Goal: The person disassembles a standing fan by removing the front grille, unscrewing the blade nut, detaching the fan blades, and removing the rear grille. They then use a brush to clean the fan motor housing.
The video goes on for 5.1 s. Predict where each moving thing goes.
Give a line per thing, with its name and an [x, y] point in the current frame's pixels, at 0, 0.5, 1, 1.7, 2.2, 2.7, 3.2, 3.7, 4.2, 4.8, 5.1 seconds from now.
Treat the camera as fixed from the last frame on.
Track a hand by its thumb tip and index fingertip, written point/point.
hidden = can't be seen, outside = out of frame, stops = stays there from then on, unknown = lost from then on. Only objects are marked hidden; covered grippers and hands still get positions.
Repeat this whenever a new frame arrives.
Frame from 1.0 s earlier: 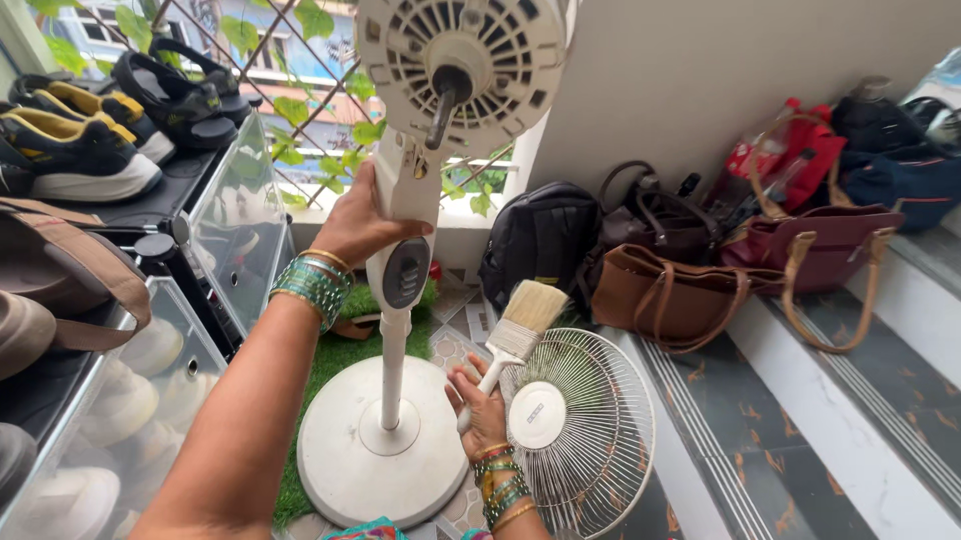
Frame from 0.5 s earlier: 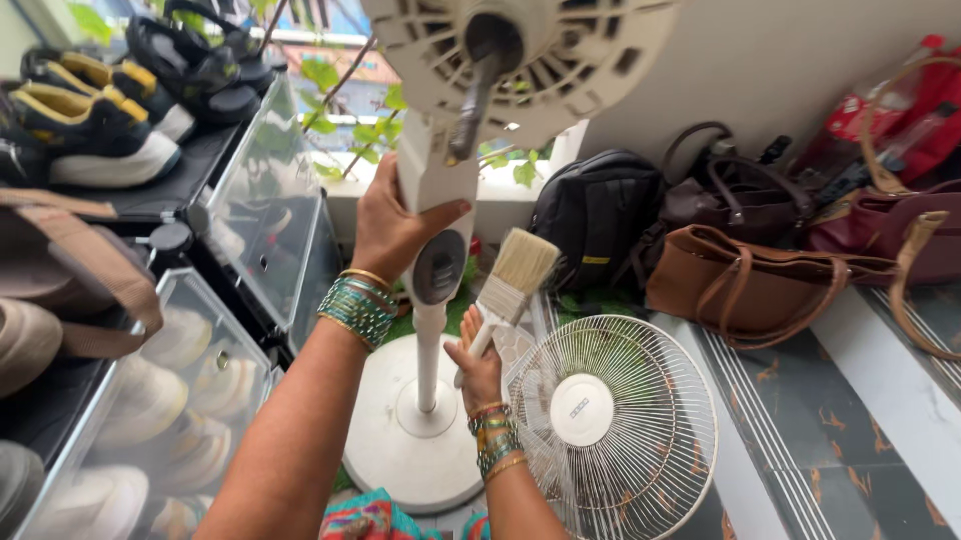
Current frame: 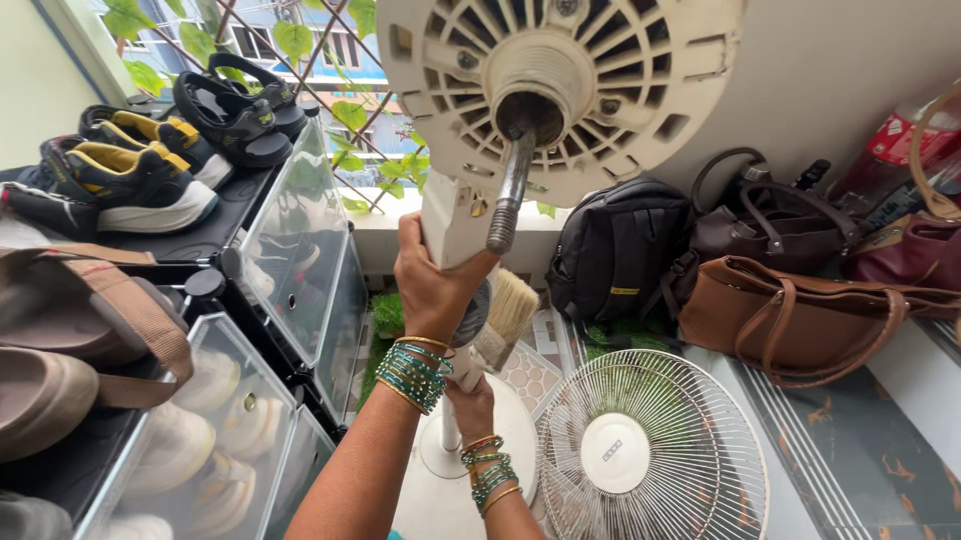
white standing fan: [466, 225] [466, 207] [463, 209] [461, 240] [458, 307] [427, 294] [427, 292] [425, 277] [418, 294] stops
paintbrush with white handle: [493, 337] [508, 318] [484, 342] [482, 370] [485, 418] [469, 410] [459, 427] [455, 433] [451, 442] [450, 436] [449, 435]
left hand: [501, 247]/[441, 220] [512, 227]/[435, 221] [499, 262]/[434, 204] [482, 288]/[441, 242] [451, 392]/[458, 297] [501, 371]/[359, 314] [466, 385]/[364, 314] [377, 364]/[344, 321] [331, 264]/[328, 200] [397, 279]/[399, 254] [410, 262]/[396, 223]
right hand: [445, 383]/[451, 366] [440, 384]/[446, 369] [437, 380]/[448, 367] [428, 405]/[439, 404] [420, 450]/[447, 424] [417, 461]/[431, 435] [414, 464]/[425, 448] stops

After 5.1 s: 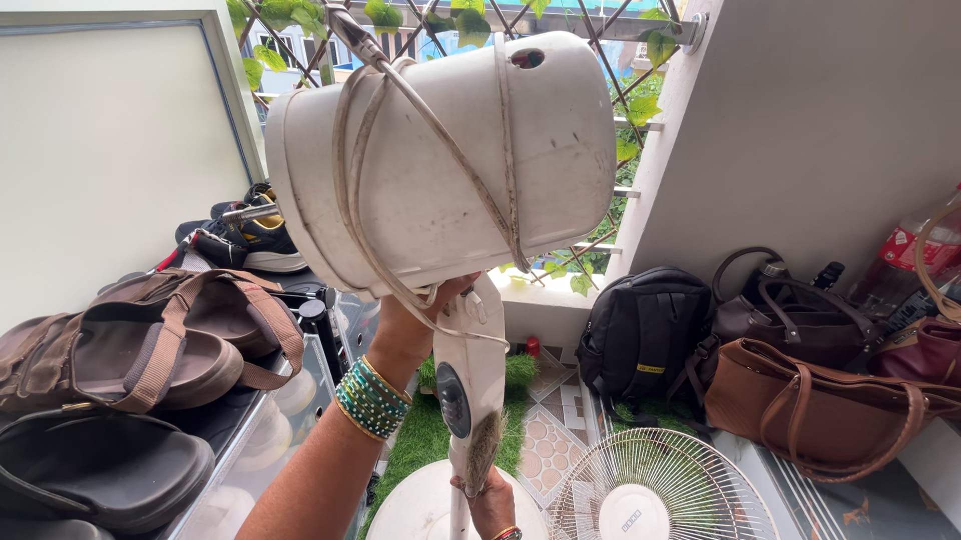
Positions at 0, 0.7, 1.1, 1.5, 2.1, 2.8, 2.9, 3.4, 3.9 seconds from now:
white standing fan: [470, 315] [471, 324] [500, 305] [476, 302] [464, 322] [464, 322] [464, 322] [471, 312] [477, 319]
paintbrush with white handle: [480, 457] [479, 465] [498, 461] [545, 476] [385, 453] [560, 455] [571, 439] [552, 403] [547, 406]
left hand: [471, 280]/[464, 258] [469, 317]/[466, 283] [379, 392]/[381, 363] [410, 452]/[406, 429] [369, 478]/[361, 407] [343, 424]/[361, 414] [357, 401]/[373, 391] [403, 285]/[415, 262] [440, 306]/[443, 275]
right hand: [452, 481]/[463, 464] [455, 482]/[464, 468] [476, 470]/[477, 462] [482, 506]/[479, 486] outside [505, 438]/[503, 438] [516, 424]/[514, 412] [503, 400]/[515, 368] [498, 400]/[504, 372]

